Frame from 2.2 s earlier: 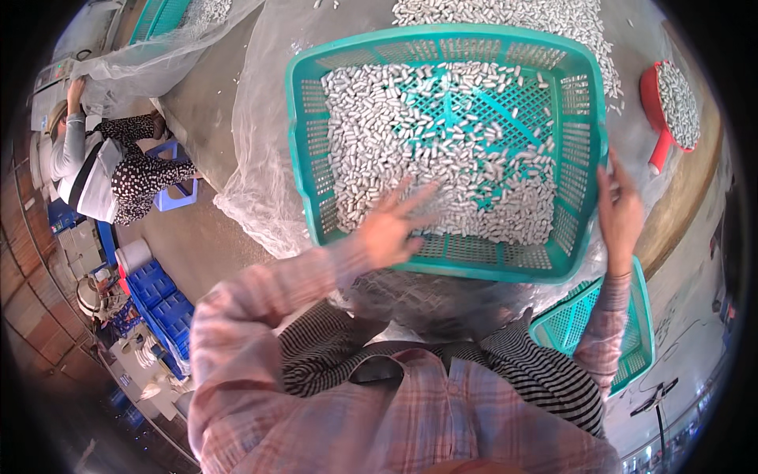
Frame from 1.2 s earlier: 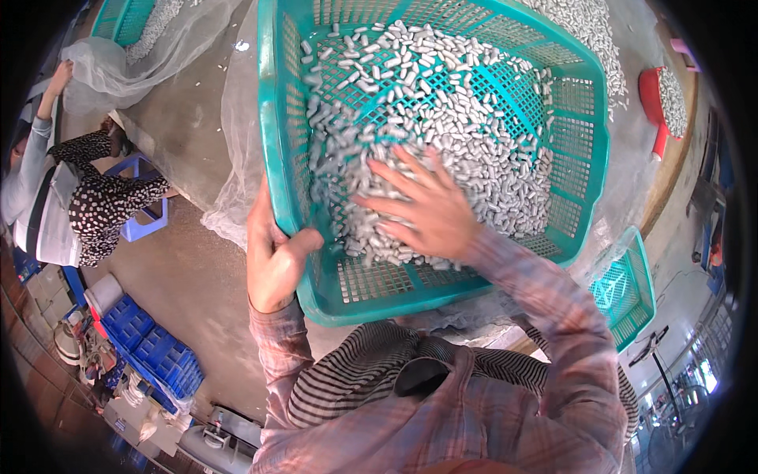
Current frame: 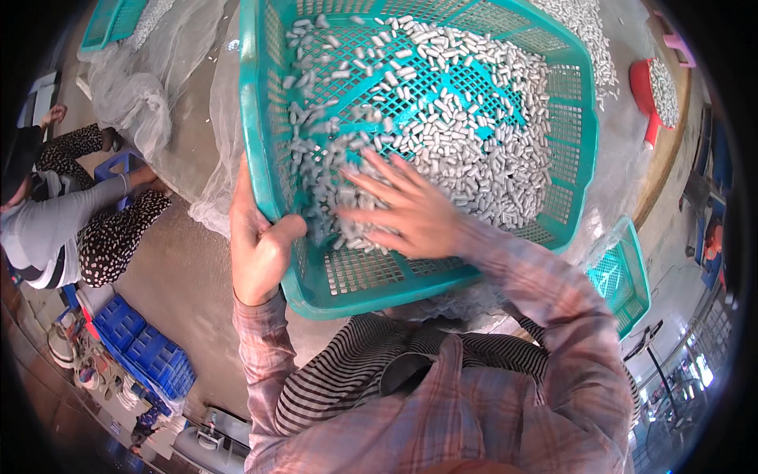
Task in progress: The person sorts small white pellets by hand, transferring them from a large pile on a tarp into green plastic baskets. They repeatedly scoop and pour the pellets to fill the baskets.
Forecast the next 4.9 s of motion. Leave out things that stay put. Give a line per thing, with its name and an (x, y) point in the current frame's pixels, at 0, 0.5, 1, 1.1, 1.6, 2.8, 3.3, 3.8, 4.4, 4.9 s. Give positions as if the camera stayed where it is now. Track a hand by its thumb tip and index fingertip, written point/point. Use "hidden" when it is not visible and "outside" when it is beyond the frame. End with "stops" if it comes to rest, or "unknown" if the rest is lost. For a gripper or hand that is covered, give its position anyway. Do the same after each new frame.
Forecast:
green plastic basket: (424, 136) (426, 134) (426, 139) (416, 140) (417, 143) (502, 137) (499, 155) (503, 141) (493, 135) (492, 133)
batch of small white pellets: (429, 142) (421, 142) (439, 144) (432, 150) (427, 157) (480, 132) (495, 149) (498, 141) (485, 140) (486, 138)
left hand: (295, 227)/(273, 139) (297, 222)/(271, 137) (298, 223)/(273, 136) (288, 239)/(261, 152) (283, 242)/(258, 154) (477, 148)/(441, 98) (438, 190)/(453, 148) (471, 216)/(491, 181) (443, 170)/(452, 130) (453, 201)/(467, 162)
right hand: (371, 248)/(345, 216) (338, 198)/(319, 156) (315, 181)/(302, 132) (381, 233)/(353, 202) (346, 226)/(314, 196) (655, 179)/(663, 149) (648, 194)/(651, 165) (649, 186)/(652, 157) stops

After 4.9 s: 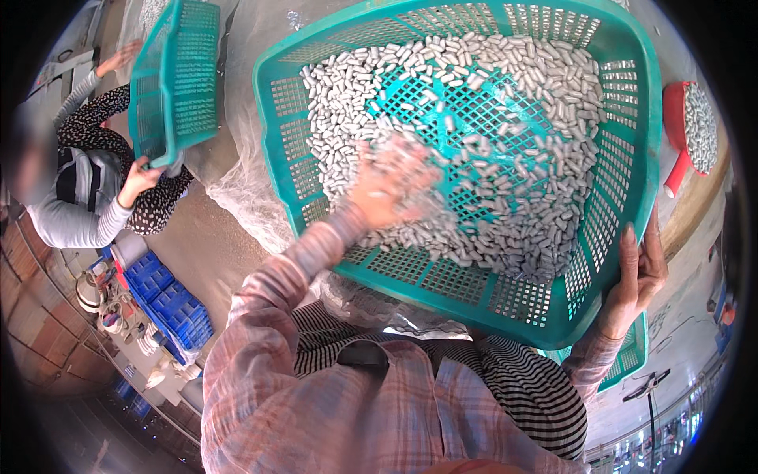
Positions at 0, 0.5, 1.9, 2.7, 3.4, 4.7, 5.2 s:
green plastic basket: (452, 152) (458, 154) (436, 152) (418, 144) (316, 181) (283, 192) (315, 180)
batch of small white pellets: (452, 154) (458, 161) (436, 157) (397, 148) (337, 180) (305, 184) (341, 172)
left hand: (423, 211)/(440, 174) (508, 263)/(537, 244) (431, 72)/(390, 37) (300, 173)/(295, 136) (237, 251)/(214, 189) (232, 280)/(193, 218) (245, 265)/(223, 205)
right hand: (628, 228)/(646, 192) (626, 228)/(656, 191) (599, 217)/(629, 165) (611, 186)/(614, 158) (336, 116)/(356, 72) (319, 238)/(296, 194) (282, 223)/(265, 197)

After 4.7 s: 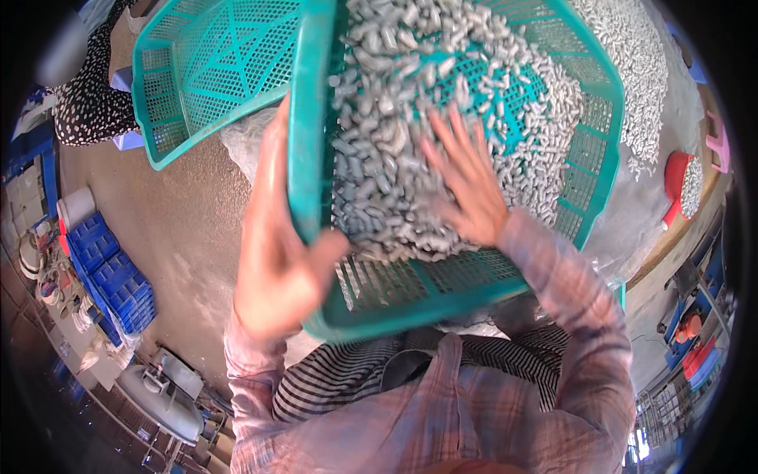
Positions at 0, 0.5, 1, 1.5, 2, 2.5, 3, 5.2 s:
green plastic basket: (452, 130) (469, 133) (486, 134) (484, 136) (495, 135) (483, 142) (543, 150) (560, 137)
batch of small white pellets: (441, 133) (467, 137) (489, 140) (484, 140) (497, 136) (524, 159) (556, 157) (577, 142)
left hand: (330, 243)/(290, 108) (337, 221)/(306, 119) (342, 216)/(314, 114) (342, 218)/(313, 118) (347, 203)/(325, 104) (343, 206)/(328, 129) (471, 186)/(487, 135) (605, 168)/(619, 139)
right hand: (418, 206)/(410, 141) (355, 176)/(341, 135) (405, 107)/(422, 54) (455, 67)/(482, 31) (462, 146)/(475, 97) (607, 190)/(615, 166) (685, 231)/(700, 200) (681, 225)/(691, 200)

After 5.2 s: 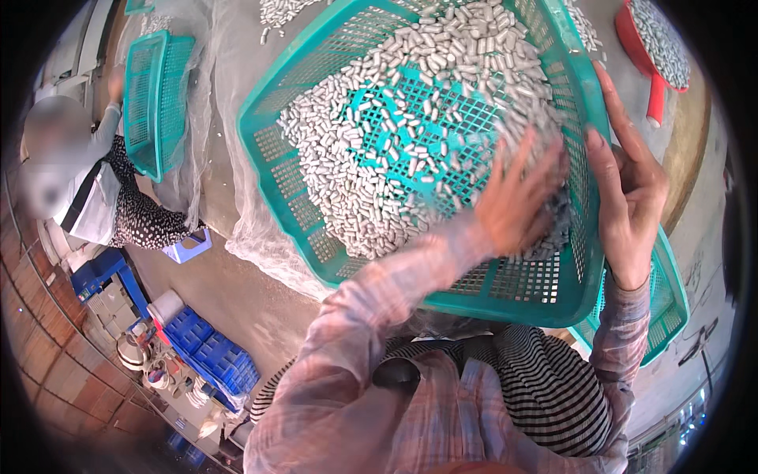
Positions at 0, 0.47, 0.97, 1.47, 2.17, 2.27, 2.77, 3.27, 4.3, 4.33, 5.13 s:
green plastic basket: (422, 140) (423, 146) (431, 145) (426, 138) (411, 140) (413, 144) (421, 143) (409, 148) (317, 213) (321, 211) (290, 204)
batch of small white pellets: (422, 140) (424, 147) (434, 148) (431, 145) (411, 154) (413, 159) (419, 158) (396, 158) (374, 190) (376, 189) (375, 169)
left hand: (498, 128)/(492, 84) (336, 92)/(317, 91) (458, 230)/(478, 205) (510, 255)/(535, 224) (413, 232)/(432, 194) (380, 164)/(367, 122) (405, 189)/(413, 157) (415, 273)/(449, 242) (271, 288)/(238, 233) (272, 286)/(239, 230) (257, 275)/(221, 215)
right hand: (595, 139)/(597, 82) (592, 142)/(597, 93) (605, 138)/(608, 86) (615, 131)/(620, 68) (579, 99)/(578, 55) (579, 107)/(576, 61) (590, 112)/(591, 63) (591, 113)/(585, 82) (307, 166)/(301, 123) (303, 183)/(291, 144) (375, 260)/(341, 241)

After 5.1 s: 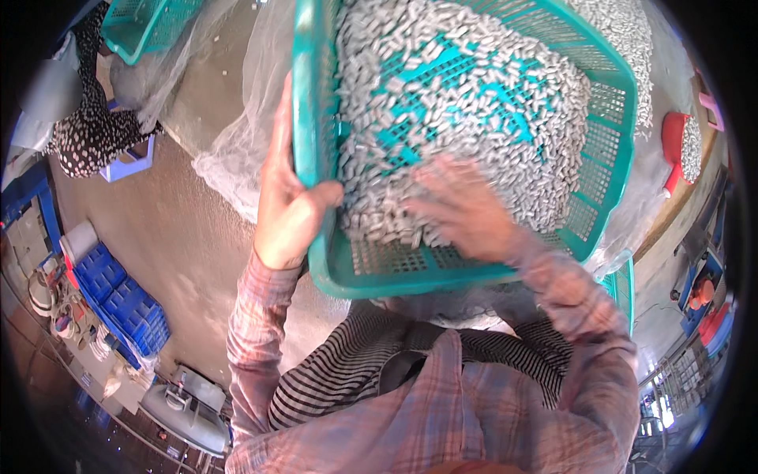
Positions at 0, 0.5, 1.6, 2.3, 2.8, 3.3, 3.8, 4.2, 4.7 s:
green plastic basket: (462, 124) (470, 136) (462, 135) (471, 135) (469, 133) (455, 120) (458, 126) (469, 123) (520, 142)
batch of small white pellets: (456, 130) (451, 138) (465, 141) (470, 142) (468, 138) (474, 126) (484, 128) (505, 127) (517, 148)
left hand: (335, 205)/(298, 87) (337, 229)/(291, 107) (348, 256)/(301, 115) (338, 218)/(290, 107) (325, 191)/(291, 82) (395, 184)/(400, 138) (464, 98)/(465, 64) (507, 47)/(486, 36) (509, 135)/(510, 87)
right hand: (442, 225)/(416, 192) (387, 167)/(373, 121) (519, 84)/(540, 60) (412, 100)/(411, 56) (434, 111)/(438, 70) (594, 197)/(596, 160) (594, 183)/(607, 161) (612, 177)/(623, 147) (663, 202)/(670, 171)

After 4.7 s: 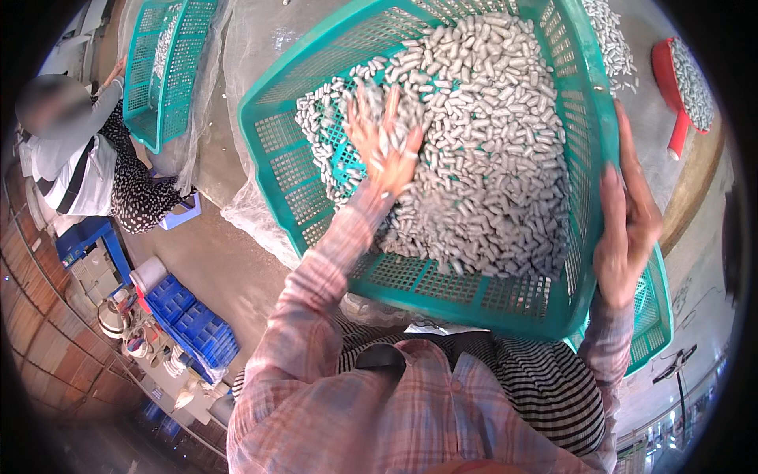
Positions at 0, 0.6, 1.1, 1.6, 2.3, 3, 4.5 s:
green plastic basket: (432, 152) (430, 148) (446, 154) (453, 158) (450, 155) (442, 154) (444, 141)
batch of small white pellets: (450, 154) (445, 147) (449, 155) (452, 162) (449, 155) (440, 157) (436, 139)
left hand: (437, 144)/(417, 98) (417, 104)/(379, 67) (429, 185)/(432, 150) (468, 245)/(493, 216) (433, 210)/(447, 173) (438, 137)/(414, 92) (496, 157)/(508, 122)
right hand: (610, 170)/(616, 118) (605, 140)/(607, 88) (635, 179)/(643, 127) (645, 178)/(651, 126) (645, 169)/(653, 123) (643, 163)/(647, 119) (603, 135)/(603, 112)

